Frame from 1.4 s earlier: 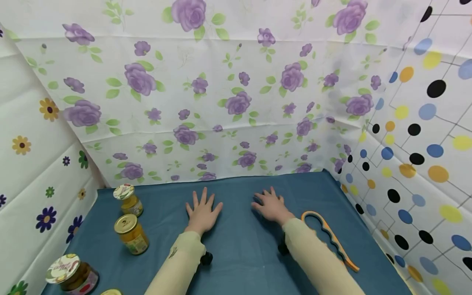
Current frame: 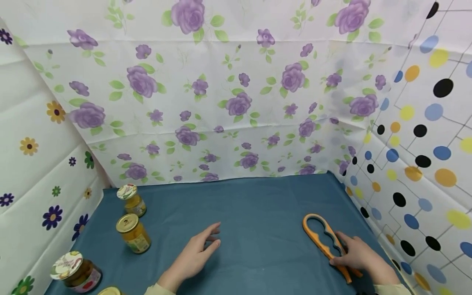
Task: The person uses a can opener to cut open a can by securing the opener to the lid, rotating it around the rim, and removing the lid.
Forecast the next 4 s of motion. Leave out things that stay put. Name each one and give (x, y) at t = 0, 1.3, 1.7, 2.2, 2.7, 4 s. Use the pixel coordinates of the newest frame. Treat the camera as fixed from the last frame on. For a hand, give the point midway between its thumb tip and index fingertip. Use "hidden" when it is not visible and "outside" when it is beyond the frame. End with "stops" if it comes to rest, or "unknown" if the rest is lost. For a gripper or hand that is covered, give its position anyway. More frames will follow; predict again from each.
orange jar opener: (330, 243) (321, 229) (315, 220) (309, 215) (303, 207) (298, 203)
left hand: (220, 227) (216, 228) (214, 228) (207, 229) (191, 234) (120, 259)
right hand: (325, 243) (334, 246) (327, 234) (322, 233) (315, 219) (309, 213)

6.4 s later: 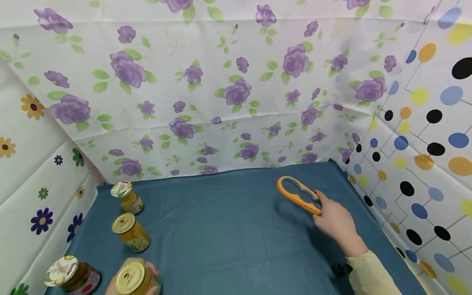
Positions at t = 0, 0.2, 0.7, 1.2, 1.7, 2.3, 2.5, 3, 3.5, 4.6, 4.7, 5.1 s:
orange jar opener: (302, 196) (297, 190) (275, 177) (250, 180) (226, 194) (225, 195) (225, 196) (226, 196) (226, 198) (229, 193) (229, 192) (238, 186)
slim glass jar of yellow fruit: (146, 284) (157, 264) (201, 226) (223, 215) (235, 211) (233, 212) (234, 212) (234, 214) (235, 214) (236, 215) (235, 215) (234, 211)
small gold jar lid with white inside: (130, 277) (145, 256) (198, 213) (222, 201) (234, 196) (234, 196) (234, 196) (234, 197) (235, 197) (237, 194) (238, 192) (242, 187)
left hand: (159, 265) (170, 252) (209, 217) (229, 207) (240, 203) (241, 201) (242, 200) (241, 201) (242, 204) stops
right hand: (311, 200) (307, 195) (289, 180) (266, 182) (247, 190) (245, 197) (247, 196) (248, 194) (249, 194) (249, 191) stops

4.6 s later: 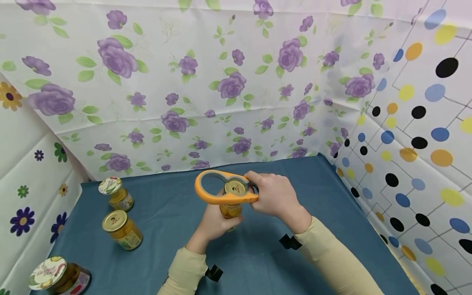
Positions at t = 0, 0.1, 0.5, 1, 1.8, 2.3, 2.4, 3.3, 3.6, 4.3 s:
orange jar opener: (225, 188) (225, 187) (233, 180) (239, 180) (242, 185) (238, 186) stops
slim glass jar of yellow fruit: (232, 210) (231, 210) (230, 206) (220, 197) (191, 180) (177, 178) (178, 178) (178, 178) (177, 179) (179, 183)
small gold jar lid with white inside: (235, 188) (236, 187) (240, 182) (245, 181) (248, 186) (244, 187) stops
left hand: (239, 203) (239, 203) (237, 200) (226, 193) (195, 177) (182, 176) (181, 176) (181, 178) (181, 178) (175, 185)
right hand: (245, 185) (245, 184) (246, 185) (249, 187) (253, 191) (249, 192) stops

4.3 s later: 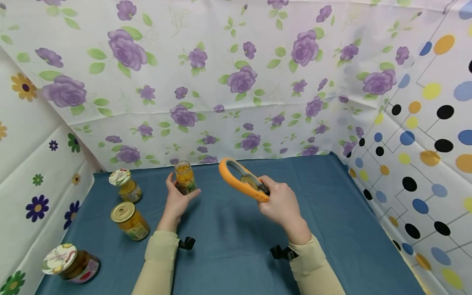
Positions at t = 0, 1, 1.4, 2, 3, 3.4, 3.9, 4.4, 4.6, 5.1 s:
orange jar opener: (244, 181) (250, 176) (244, 177) (235, 190) (235, 199) (235, 202) (234, 200) (240, 196) (243, 194) (247, 190)
small gold jar lid with white inside: (249, 182) (254, 178) (251, 179) (243, 191) (243, 198) (244, 200) (242, 199) (242, 198) (241, 197) (237, 193)
left hand: (183, 179) (185, 189) (222, 184) (230, 188) (237, 195) (238, 197) (236, 198) (236, 195) (235, 193) (231, 188)
right hand: (255, 189) (259, 186) (257, 183) (250, 188) (246, 193) (246, 193) (246, 192) (249, 191) (250, 190) (255, 187)

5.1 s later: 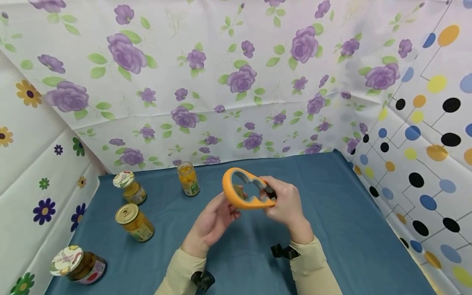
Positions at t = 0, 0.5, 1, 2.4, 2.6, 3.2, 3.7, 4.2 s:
small gold jar lid with white inside: (238, 193) (219, 186) (181, 176) (187, 189) (189, 190) (192, 200) stops
left hand: (233, 188) (215, 179) (179, 170) (188, 183) (189, 187) (193, 198) stops

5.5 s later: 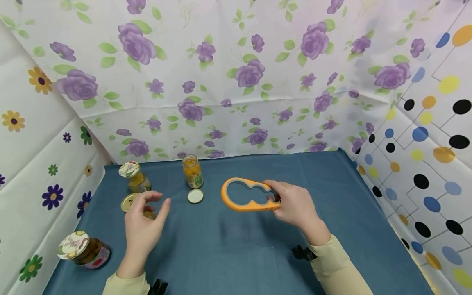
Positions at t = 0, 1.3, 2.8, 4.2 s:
orange jar opener: (252, 195) (273, 211) (276, 212) (276, 213)
left hand: (165, 197) (129, 208) (146, 207) (146, 206)
right hand: (262, 190) (282, 206) (285, 209) (285, 210)

